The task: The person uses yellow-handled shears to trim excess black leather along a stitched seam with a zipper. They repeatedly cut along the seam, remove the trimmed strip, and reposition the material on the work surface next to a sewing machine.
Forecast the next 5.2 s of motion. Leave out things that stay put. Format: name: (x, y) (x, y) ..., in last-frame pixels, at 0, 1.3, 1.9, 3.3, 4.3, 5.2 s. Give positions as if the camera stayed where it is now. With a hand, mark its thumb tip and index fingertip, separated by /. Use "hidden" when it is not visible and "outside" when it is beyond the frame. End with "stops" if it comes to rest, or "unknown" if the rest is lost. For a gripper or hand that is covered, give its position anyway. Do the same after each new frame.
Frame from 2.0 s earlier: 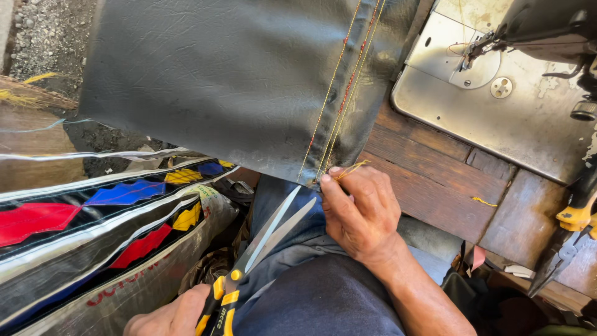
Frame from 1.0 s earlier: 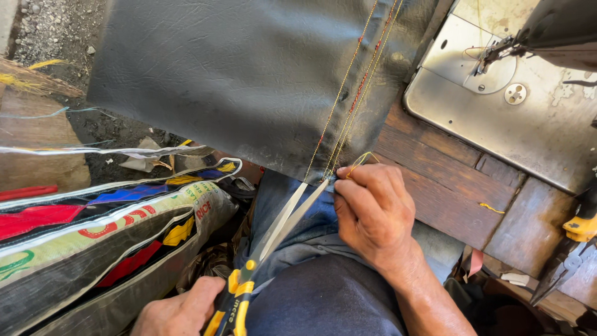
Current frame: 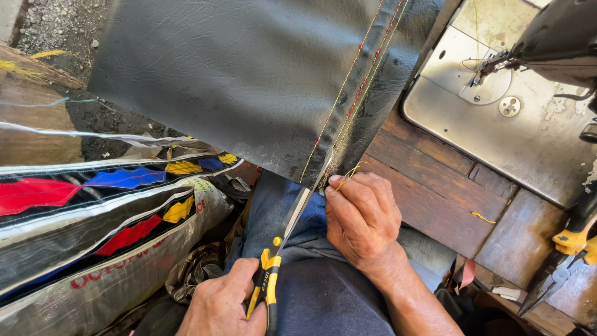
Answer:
yellow-handled shears: (278, 243) (289, 221) (301, 200) (317, 162) (344, 115) (377, 43)
black leather sheet with zipper seam: (259, 82) (279, 59) (279, 54) (269, 44) (272, 42) (263, 32)
left hand: (261, 300)/(262, 271) (273, 283)/(271, 245) (282, 256)/(286, 230) (298, 222)/(295, 195) (328, 178)/(318, 156) (364, 110)/(351, 85)
right hand: (329, 195)/(328, 191) (337, 194)/(328, 192) (337, 195)/(329, 193) (329, 209)/(326, 195) (331, 214)/(325, 208) (316, 203)/(329, 213)

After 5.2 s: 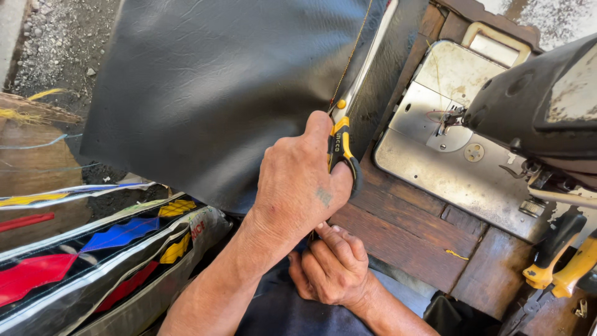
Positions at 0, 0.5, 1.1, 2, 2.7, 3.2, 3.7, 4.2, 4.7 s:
yellow-handled shears: (342, 105) (358, 71) (368, 49) (248, 174) (266, 143) (283, 115) (294, 98) (313, 76) (342, 38)
black leather sheet with zipper seam: (238, 95) (238, 92) (239, 92) (230, 74) (245, 55) (247, 49) (250, 42) (253, 35) (254, 29)
left hand: (335, 164)/(321, 142) (350, 127)/(337, 105) (357, 97)/(346, 75) (220, 225)/(210, 214) (236, 197)/(227, 179) (252, 166)/(243, 149) (263, 149)/(258, 131) (282, 129)/(282, 106) (310, 93)/(308, 72)
right hand: (295, 252)/(309, 259) (293, 252)/(310, 261) (321, 237)/(317, 207) (254, 247)/(258, 212) (285, 252)/(248, 178) (286, 248)/(260, 188) (286, 248)/(255, 186) (285, 247)/(251, 181) (287, 249)/(252, 178)

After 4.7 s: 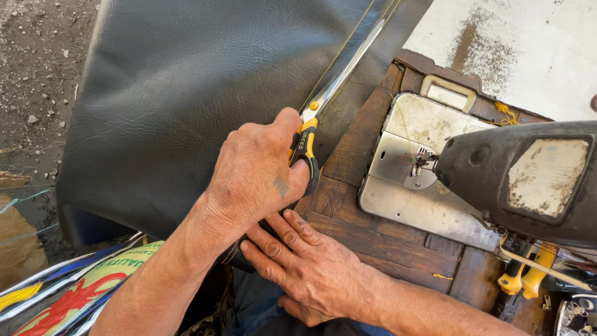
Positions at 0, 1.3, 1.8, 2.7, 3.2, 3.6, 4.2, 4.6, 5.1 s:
yellow-handled shears: (313, 106) (364, 41) (377, 29) (325, 49) (258, 85) (251, 258) outside outside (303, 332)
black leather sheet with zipper seam: (224, 98) (218, 99) (221, 98) (219, 159) (249, 169) (225, 165) (210, 177) (207, 183) (214, 180)
left hand: (290, 159)/(285, 139) (346, 84)/(343, 60) (355, 74)/(356, 45) (307, 13)/(289, 47) (273, 76)/(249, 69) (262, 331)/(266, 284) outside outside outside
right hand: (288, 308)/(244, 247) (287, 308)/(243, 247) (286, 308)/(242, 247) (345, 227)/(355, 187) (343, 263)/(330, 225) (339, 246)/(316, 225) (319, 234)/(315, 219) (326, 269)/(313, 238) (324, 258)/(324, 236)

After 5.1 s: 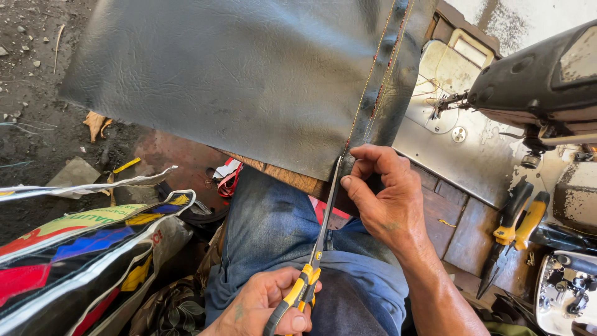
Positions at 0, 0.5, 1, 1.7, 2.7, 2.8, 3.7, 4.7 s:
yellow-handled shears: (315, 259) (319, 245) (324, 224) (352, 159) (394, 45) (398, 32) outside outside
black leather sheet with zipper seam: (252, 82) (252, 82) (256, 75) (265, 52) (274, 29) (273, 28) (273, 19) (270, 29)
narrow black leather strip: (347, 168) (350, 170) (353, 162) (375, 134) (413, 104) (416, 102) (441, 110) (447, 115)
left hand: (304, 321)/(321, 295) (310, 310)/(318, 281) (318, 291)/(324, 264) (356, 219)/(350, 207) (396, 93)/(384, 92) (401, 77)/(391, 80) outside outside
right hand: (349, 180)/(353, 156) (352, 182)/(357, 161) (355, 186)/(356, 171) (374, 199)/(376, 198) (407, 229)/(413, 228) (410, 232)/(417, 231) (450, 264)/(458, 260) (457, 264)/(465, 254)

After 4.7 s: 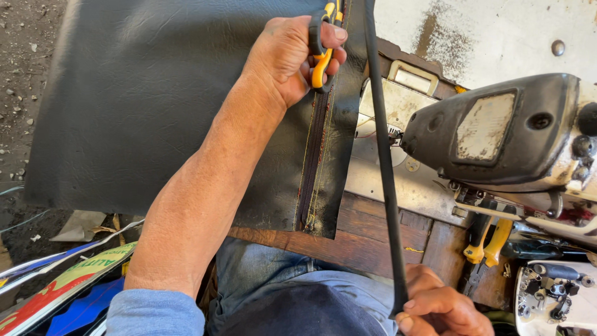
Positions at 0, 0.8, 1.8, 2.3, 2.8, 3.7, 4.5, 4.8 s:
yellow-handled shears: (325, 39) hidden (240, 174) (240, 258) (257, 234) (306, 156) (348, 89) (355, 77)
black leather sheet with zipper seam: (196, 112) (252, 114) (224, 104) (216, 114) (214, 101) (219, 71) (225, 78) (228, 77)
narrow black leather strip: (385, 163) (365, 141) (327, 170) (309, 185) (309, 181) (342, 163) (362, 149) (364, 146)
left hand: (344, 36)/(335, 35) outside (241, 236)/(244, 204) (218, 313)/(229, 300) (235, 289)/(251, 275) (291, 206)/(290, 198) (334, 131)/(329, 131) (341, 116)/(333, 118)
right hand: (400, 320)/(407, 309) (372, 260)/(370, 257) (266, 218)/(298, 189) (309, 197)/(310, 194) (301, 203)/(304, 204) (324, 231)/(331, 239) (329, 252)/(340, 258) (331, 251)/(340, 257)

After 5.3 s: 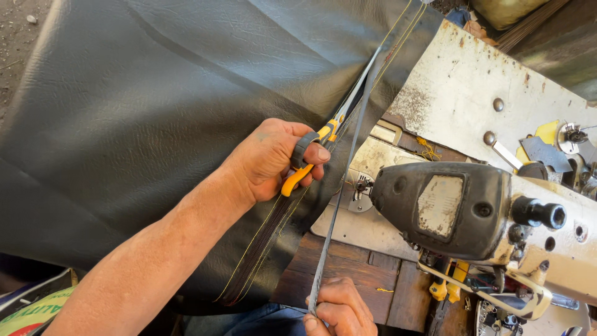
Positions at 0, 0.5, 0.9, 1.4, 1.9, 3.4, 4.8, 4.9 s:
yellow-handled shears: (336, 121) (338, 120) (334, 123) (217, 250) (191, 256) (233, 222) (312, 166) (313, 167)
black leather sheet with zipper seam: (205, 135) (206, 133) (203, 138) (220, 137) (216, 130) (215, 112) (232, 96) (234, 97)
narrow black leather strip: (340, 191) (340, 191) (335, 195) (239, 258) stops
left hand: (324, 158)/(318, 157) (326, 158)/(318, 158) (322, 164)/(316, 162) (187, 308)/(208, 290) (145, 312)/(160, 298) (198, 271)/(210, 264) (283, 203)/(291, 200) (284, 205)/(292, 201)
right hand: (305, 309)/(316, 316) (306, 310)/(315, 315) (299, 313)/(306, 319) (274, 280)/(293, 243) (252, 236)/(291, 197) (250, 233)/(302, 193) (257, 234)/(306, 196) (257, 236)/(306, 198)

